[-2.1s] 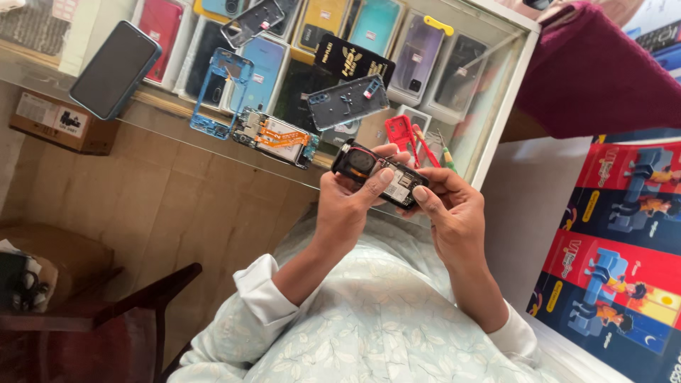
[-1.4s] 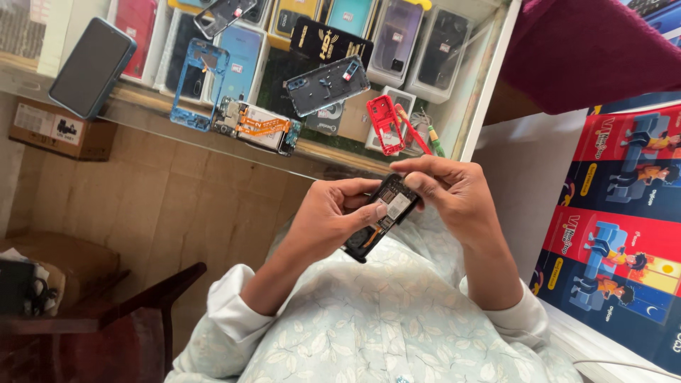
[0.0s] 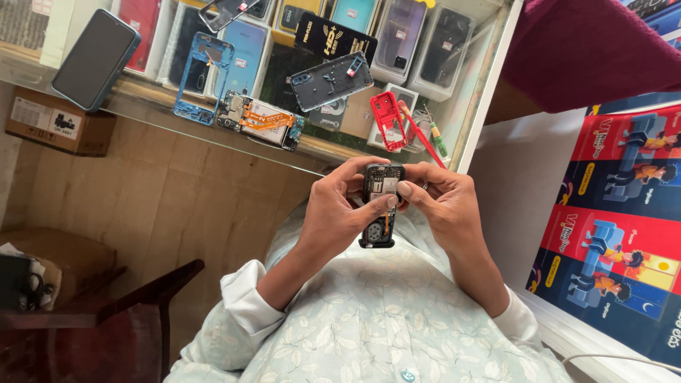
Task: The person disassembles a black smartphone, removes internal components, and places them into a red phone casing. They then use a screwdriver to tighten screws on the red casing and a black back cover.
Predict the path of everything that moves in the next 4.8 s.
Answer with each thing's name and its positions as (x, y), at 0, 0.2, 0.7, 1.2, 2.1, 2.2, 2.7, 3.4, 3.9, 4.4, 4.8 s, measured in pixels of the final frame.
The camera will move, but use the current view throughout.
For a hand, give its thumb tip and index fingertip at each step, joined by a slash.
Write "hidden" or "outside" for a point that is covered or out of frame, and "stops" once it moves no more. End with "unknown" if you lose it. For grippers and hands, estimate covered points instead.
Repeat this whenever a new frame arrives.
left hand: (394, 200)/(386, 166) (389, 196)/(385, 168) (390, 192)/(384, 167) (390, 191)/(386, 168) (383, 184)/(378, 166) (382, 185)/(377, 167) (390, 185)/(383, 152) (389, 189)/(381, 157) (384, 207)/(380, 158) stops
right hand: (404, 185)/(396, 172) (403, 186)/(393, 173) (408, 190)/(397, 181) (402, 192)/(396, 179) (399, 200)/(393, 182) (397, 202)/(394, 183) (394, 210)/(391, 184) (393, 214)/(391, 183) (391, 212)/(389, 185) (390, 215)/(387, 188) (396, 208)/(390, 190)

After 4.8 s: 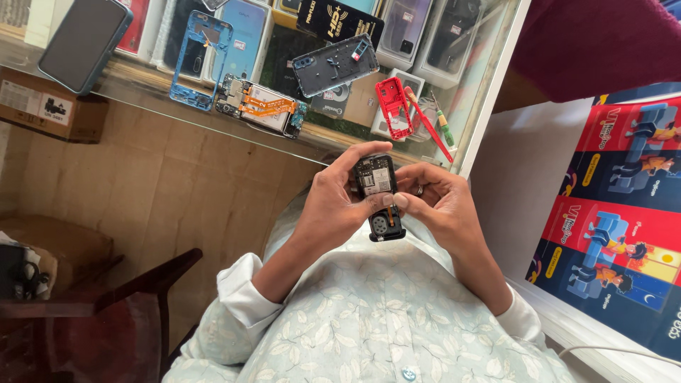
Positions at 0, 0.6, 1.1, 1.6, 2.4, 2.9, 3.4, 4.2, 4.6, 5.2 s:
opened black phone: (380, 197) (386, 200) (384, 203) (384, 205) (382, 208) (380, 213) (382, 205) (389, 192) (392, 194) (387, 184)
left hand: (395, 198)/(389, 148) (389, 186)/(388, 161) (392, 178)/(388, 162) (389, 175)/(385, 161) (386, 180)/(387, 163) (387, 181)/(386, 174) (390, 180)/(386, 160) (391, 183)/(391, 169) (386, 186)/(388, 181) (383, 181)/(381, 180)
right hand: (401, 199)/(394, 180) (405, 183)/(400, 177) (394, 186)/(396, 191) (393, 183)/(397, 193) (393, 192)/(391, 182) (393, 195)/(389, 186) (392, 194)/(392, 184) (406, 178)/(405, 176) (398, 180)/(399, 172) (397, 180)/(394, 173)

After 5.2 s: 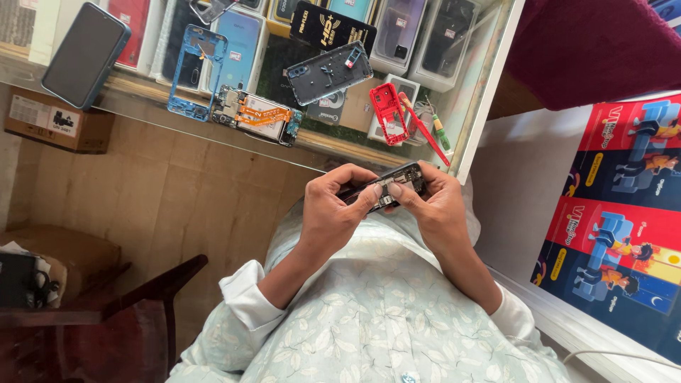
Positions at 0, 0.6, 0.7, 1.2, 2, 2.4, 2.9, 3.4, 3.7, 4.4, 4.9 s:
opened black phone: (383, 189) (382, 185) (383, 187) (371, 199) (368, 197) (364, 195) (369, 195) (376, 195) (377, 195) (382, 193) (382, 200)
left hand: (379, 187)/(377, 186) (355, 179)/(365, 171) (356, 180)/(366, 172) (364, 190)/(362, 187) (362, 185)/(361, 185) (360, 184)/(356, 182) (355, 182)/(362, 180) (356, 181)/(366, 177) (359, 184)/(366, 171) (361, 183)/(371, 171) (377, 197)/(380, 179)
right hand: (393, 185)/(390, 178) (399, 183)/(399, 169) (396, 185)/(397, 168) (379, 198)/(384, 195) (376, 193)/(377, 189) (372, 190)/(373, 186) (378, 189)/(377, 183) (380, 187)/(383, 181) (376, 189)/(381, 182) (383, 189)/(387, 184) (386, 196)/(388, 190)

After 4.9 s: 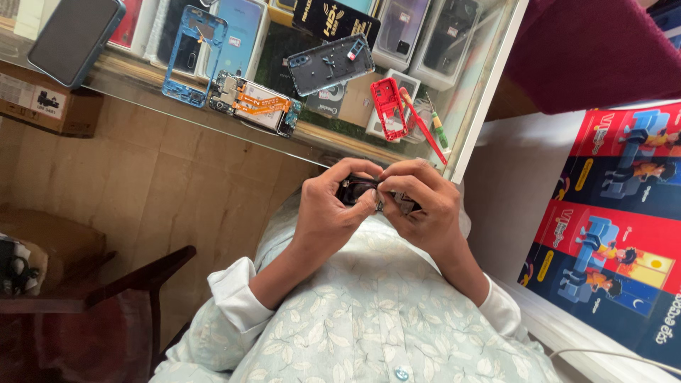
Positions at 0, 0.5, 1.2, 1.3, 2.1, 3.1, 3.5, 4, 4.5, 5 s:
left hand: (375, 192)/(379, 174) (379, 192)/(378, 169) (377, 192)/(376, 169) (379, 192)/(378, 170) (361, 171)/(371, 153) (358, 168)/(377, 162) (354, 166)/(375, 164) (368, 176)/(378, 169) stops
right hand: (384, 192)/(386, 185) (388, 190)/(390, 184) (387, 197)/(389, 188) (389, 198)/(391, 189) (391, 188)/(392, 173) (392, 200)/(397, 198) (401, 224)/(395, 221) (395, 194)/(395, 171) (394, 199)/(395, 175) (393, 200)/(393, 175)

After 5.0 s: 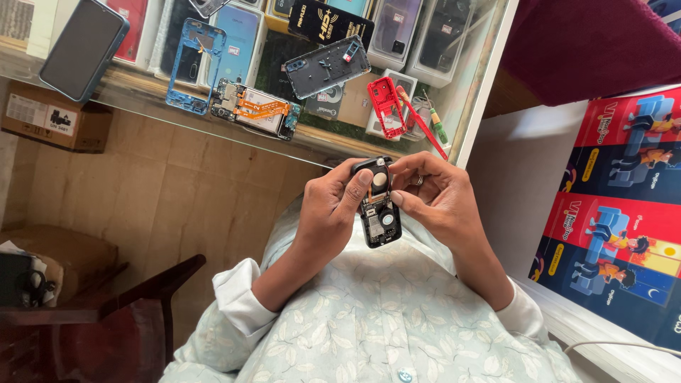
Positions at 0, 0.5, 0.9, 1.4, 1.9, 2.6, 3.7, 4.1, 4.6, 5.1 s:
left hand: (368, 173)/(378, 170) (369, 173)/(377, 171) (371, 174)/(381, 170) (370, 173)/(383, 168) (383, 185)/(385, 169) stops

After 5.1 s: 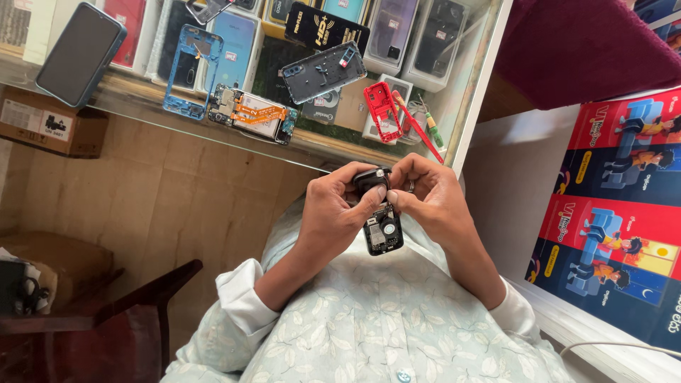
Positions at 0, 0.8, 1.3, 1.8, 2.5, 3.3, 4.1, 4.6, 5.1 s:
left hand: (382, 189)/(383, 178) (387, 196)/(386, 182) (393, 202)/(395, 190) (390, 195)/(393, 183) (383, 196)/(389, 188) (371, 179)/(379, 180) (362, 170)/(376, 182) (372, 182)/(385, 190) (375, 187)/(391, 191)
right hand: (392, 196)/(394, 183) (396, 189)/(400, 181) (402, 194)/(400, 178) (396, 188)/(394, 178) (394, 185)/(392, 178) (381, 239)/(381, 211) (389, 214)/(379, 200) (397, 195)/(400, 176) (394, 191)/(391, 169)

